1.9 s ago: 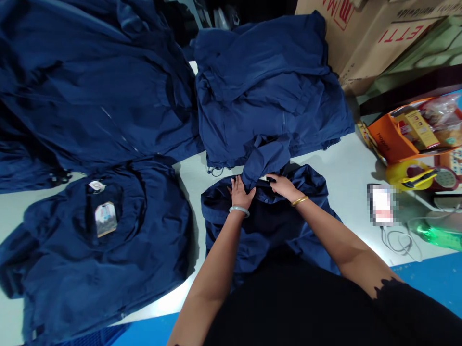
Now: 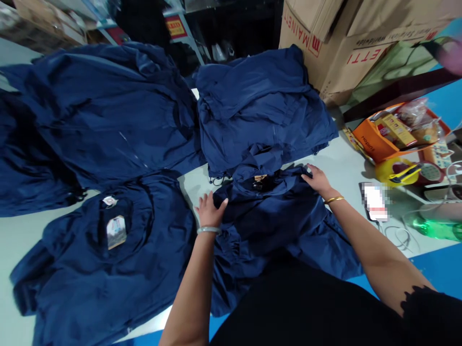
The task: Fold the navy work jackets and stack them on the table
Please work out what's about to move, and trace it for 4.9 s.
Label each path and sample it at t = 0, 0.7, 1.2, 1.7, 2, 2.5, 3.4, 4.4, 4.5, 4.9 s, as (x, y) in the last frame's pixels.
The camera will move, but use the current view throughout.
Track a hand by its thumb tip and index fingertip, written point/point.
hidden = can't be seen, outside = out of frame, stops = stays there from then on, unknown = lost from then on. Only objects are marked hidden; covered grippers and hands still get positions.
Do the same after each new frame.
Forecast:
navy work jacket: (274, 223) (271, 224) (273, 230) (281, 231) (285, 238) (296, 220) (255, 105) (268, 114) stops
left hand: (225, 199)/(213, 191) (232, 221)/(202, 209) (236, 222)/(229, 216) (231, 235)/(225, 222) (226, 240)/(216, 224) (224, 225)/(199, 198) (198, 54)/(157, 30) (220, 188)/(208, 180) (219, 198)/(206, 191) (185, 266)/(172, 261)
right hand: (302, 175)/(304, 164) (308, 170)/(317, 163) (301, 204)/(305, 196) (327, 218)/(327, 211) (349, 222)/(344, 212) (389, 189)/(384, 174) (293, 5)/outside (283, 144)/(279, 128) (281, 155)/(277, 139) (241, 251)/(233, 246)

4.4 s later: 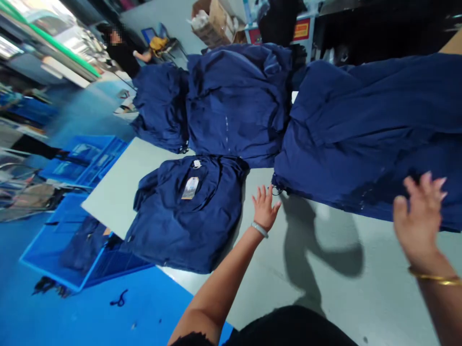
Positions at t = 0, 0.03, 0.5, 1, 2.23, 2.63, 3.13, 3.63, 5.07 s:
navy work jacket: (189, 211) (189, 211) (189, 211) (195, 224) (225, 228) (270, 261) (326, 266) (329, 263) (319, 279)
left hand: (279, 200)/(271, 185) (273, 209)/(264, 194) (218, 248)/(212, 234) (223, 278)/(228, 266) (209, 294)/(222, 270) outside/(264, 328) (266, 278)/(267, 264) (282, 279)/(280, 282) (270, 299)/(274, 273)
right hand: (396, 200)/(404, 177) (383, 212)/(390, 189) (267, 275)/(262, 262) (225, 265)/(221, 250) (231, 273)/(229, 265) (300, 308)/(301, 293) (397, 318)/(417, 301) (361, 338)/(355, 305) outside

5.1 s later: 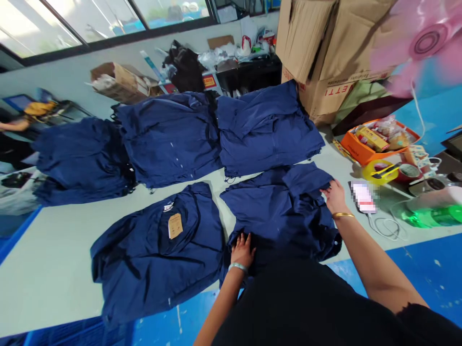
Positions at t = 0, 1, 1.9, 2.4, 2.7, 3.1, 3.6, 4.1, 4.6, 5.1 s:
navy work jacket: (280, 219) (264, 215) (277, 222) (279, 227) (280, 229) (274, 215) (276, 209) (280, 219) (278, 222) (278, 218)
right hand: (328, 179)/(326, 178) (286, 186)/(284, 186) (298, 228)/(289, 223) (284, 211)/(287, 194) (288, 210)/(290, 209) (285, 175)/(283, 165) (294, 212)/(293, 199) (300, 223)/(302, 212) (272, 184)/(270, 179) (291, 205)/(288, 196)

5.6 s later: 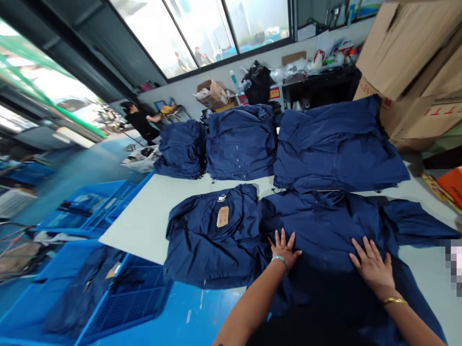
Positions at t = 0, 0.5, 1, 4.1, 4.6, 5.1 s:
navy work jacket: (328, 245) (326, 249) (326, 249) (325, 249) (317, 241) (320, 241)
left hand: (301, 252)/(293, 232) (294, 276)/(292, 254) (268, 282)/(269, 273) (282, 256)/(280, 258) unknown
right hand: (353, 254)/(353, 240) (354, 286)/(353, 265) (367, 302)/(364, 280) (350, 262)/(349, 254) (347, 259)/(351, 249) (352, 258)/(355, 257)

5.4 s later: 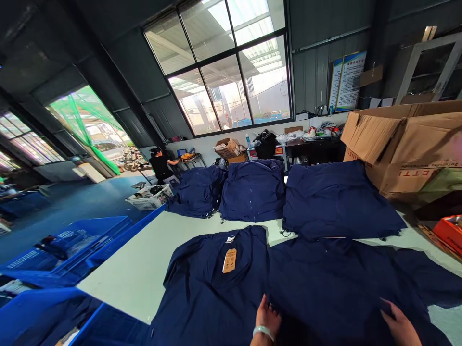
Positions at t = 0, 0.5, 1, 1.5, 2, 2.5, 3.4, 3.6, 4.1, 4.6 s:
navy work jacket: (341, 294) (340, 293) (336, 290) (339, 303) (342, 301) (344, 306) stops
left hand: (267, 292)/(271, 292) (268, 280)/(266, 281) (294, 269)/(294, 259) (285, 259)/(278, 254) (296, 257)/(289, 244) (300, 277)/(290, 259) (306, 284)/(297, 265) (307, 286)/(298, 264) (311, 316)/(302, 288) unknown
right hand: (381, 308)/(379, 303) (377, 305)/(378, 288) unknown

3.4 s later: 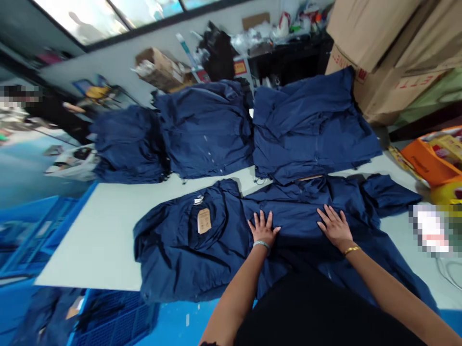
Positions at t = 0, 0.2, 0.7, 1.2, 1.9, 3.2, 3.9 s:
navy work jacket: (307, 231) (307, 231) (307, 231) (307, 231) (307, 231) (306, 227) (327, 245)
left hand: (279, 226)/(270, 212) (280, 229)/(271, 212) (284, 250)/(276, 231) unknown
right hand: (320, 221)/(318, 209) (322, 222)/(320, 210) (336, 241)/(333, 225) (337, 246)/(334, 228) (335, 249)/(336, 231) (371, 208)/(381, 196) outside

